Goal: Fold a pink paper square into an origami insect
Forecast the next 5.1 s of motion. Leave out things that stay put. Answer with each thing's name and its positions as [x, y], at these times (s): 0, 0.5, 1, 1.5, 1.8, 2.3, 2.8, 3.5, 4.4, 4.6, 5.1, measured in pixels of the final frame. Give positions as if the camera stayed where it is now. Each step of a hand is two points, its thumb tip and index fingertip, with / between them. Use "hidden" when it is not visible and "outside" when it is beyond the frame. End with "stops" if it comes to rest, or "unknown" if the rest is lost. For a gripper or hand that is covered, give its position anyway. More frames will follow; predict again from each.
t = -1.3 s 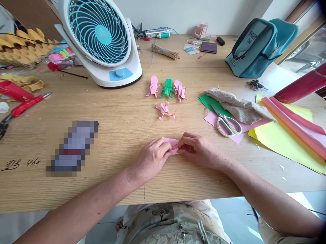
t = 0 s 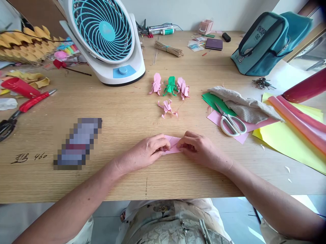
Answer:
left hand: [163, 151]/[169, 154] [161, 151]/[168, 156] [169, 151]/[166, 153] [162, 151]/[167, 153] [163, 150]/[167, 153] [162, 150]/[167, 153] [163, 151]/[167, 152] [163, 151]/[174, 151] [168, 160]/[182, 155] [168, 159]/[181, 154] [166, 158]/[173, 156]
right hand: [185, 148]/[180, 150] [185, 147]/[180, 149] [181, 148]/[180, 149] [183, 144]/[182, 146] [180, 143]/[180, 143] [181, 142]/[179, 143] [181, 146]/[180, 144] stops

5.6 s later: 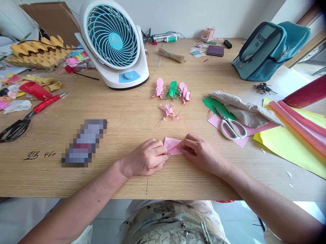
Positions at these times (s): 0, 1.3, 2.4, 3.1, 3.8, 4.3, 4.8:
partly folded pink paper: [173, 146] [173, 146] [177, 148] [177, 144] [173, 134] [176, 139] [175, 136]
left hand: [165, 159]/[169, 160] [163, 158]/[164, 163] [167, 154]/[167, 157] [178, 152]/[172, 150] unknown
right hand: [183, 149]/[179, 151] [184, 149]/[179, 150] [179, 151]/[183, 145] [179, 149]/[183, 151] [175, 137]/[181, 138] [176, 140]/[183, 141] [177, 140]/[180, 140]

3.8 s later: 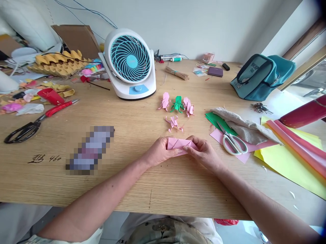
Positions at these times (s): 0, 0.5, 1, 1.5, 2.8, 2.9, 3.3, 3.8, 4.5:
partly folded pink paper: [180, 146] [182, 151] [181, 148] [183, 153] [183, 157] [182, 157] [182, 159] [182, 161] [182, 164]
right hand: [182, 149]/[187, 150] [184, 152]/[189, 153] [185, 152]/[187, 152] [184, 152]/[186, 153] [185, 151]/[190, 154] [185, 151]/[188, 154] [184, 151]/[187, 155] [183, 153]/[188, 157] [184, 154]/[190, 160]

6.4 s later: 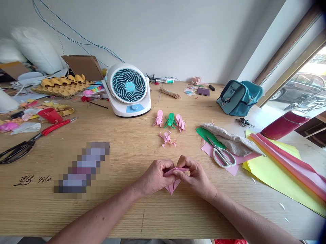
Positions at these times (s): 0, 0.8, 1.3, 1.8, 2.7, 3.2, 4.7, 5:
partly folded pink paper: [173, 179] [174, 182] [173, 172] [172, 168] [172, 173] [171, 175] [172, 173] [172, 173]
left hand: [181, 175]/[168, 179] [183, 178]/[176, 182] [180, 168]/[168, 172] [176, 163]/[170, 167] [179, 166]/[170, 170] [176, 168]/[171, 172] [173, 161]/[167, 166] [175, 163]/[169, 167]
right hand: [173, 171]/[182, 175] [175, 171]/[183, 176] [178, 168]/[178, 169] [175, 167]/[179, 172] [171, 173]/[174, 178] [172, 174]/[180, 181] [174, 166]/[180, 175] [173, 167]/[180, 176]

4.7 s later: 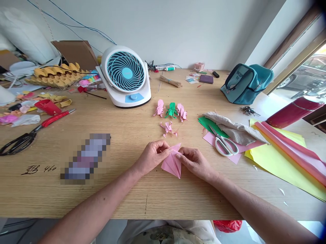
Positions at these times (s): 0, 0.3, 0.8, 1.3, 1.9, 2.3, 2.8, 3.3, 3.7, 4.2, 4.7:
partly folded pink paper: [173, 161] [173, 161] [172, 160] [172, 153] [172, 147] [170, 146] [173, 150] [169, 149] [169, 152] [172, 163] [172, 158]
left hand: [174, 150]/[168, 155] [176, 152]/[170, 156] [176, 151]/[169, 155] [175, 147]/[168, 153] [172, 144]/[169, 151] [169, 142]/[168, 149] [174, 150]/[170, 150] [170, 145]/[166, 148] [174, 147]/[170, 149] [169, 161]/[174, 161] [172, 164]/[171, 166]
right hand: [175, 155]/[181, 163] [174, 156]/[181, 164] [175, 154]/[181, 163] [179, 150]/[181, 160] [176, 153]/[181, 158] [179, 148]/[178, 153] [178, 151]/[178, 151] [181, 154]/[178, 145] [177, 161]/[173, 161] [173, 168]/[172, 168] [177, 165]/[175, 164]

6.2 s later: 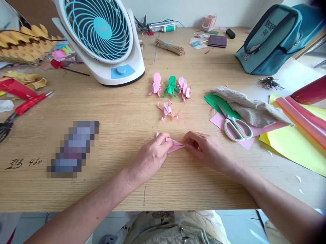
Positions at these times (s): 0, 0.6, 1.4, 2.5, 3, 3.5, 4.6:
partly folded pink paper: [172, 144] [172, 143] [171, 144] [168, 143] [171, 144] [169, 143] [167, 137]
left hand: [169, 148]/[176, 147] [163, 154]/[175, 144] [169, 167]/[173, 145] [178, 174]/[176, 145] [178, 174]/[173, 143] [178, 174]/[174, 143] [171, 144]/[172, 119]
right hand: [190, 146]/[186, 146] [182, 167]/[177, 151] [181, 168]/[181, 146] [180, 168]/[180, 146] [180, 167]/[182, 144] [176, 166]/[178, 144] [178, 149]/[179, 147]

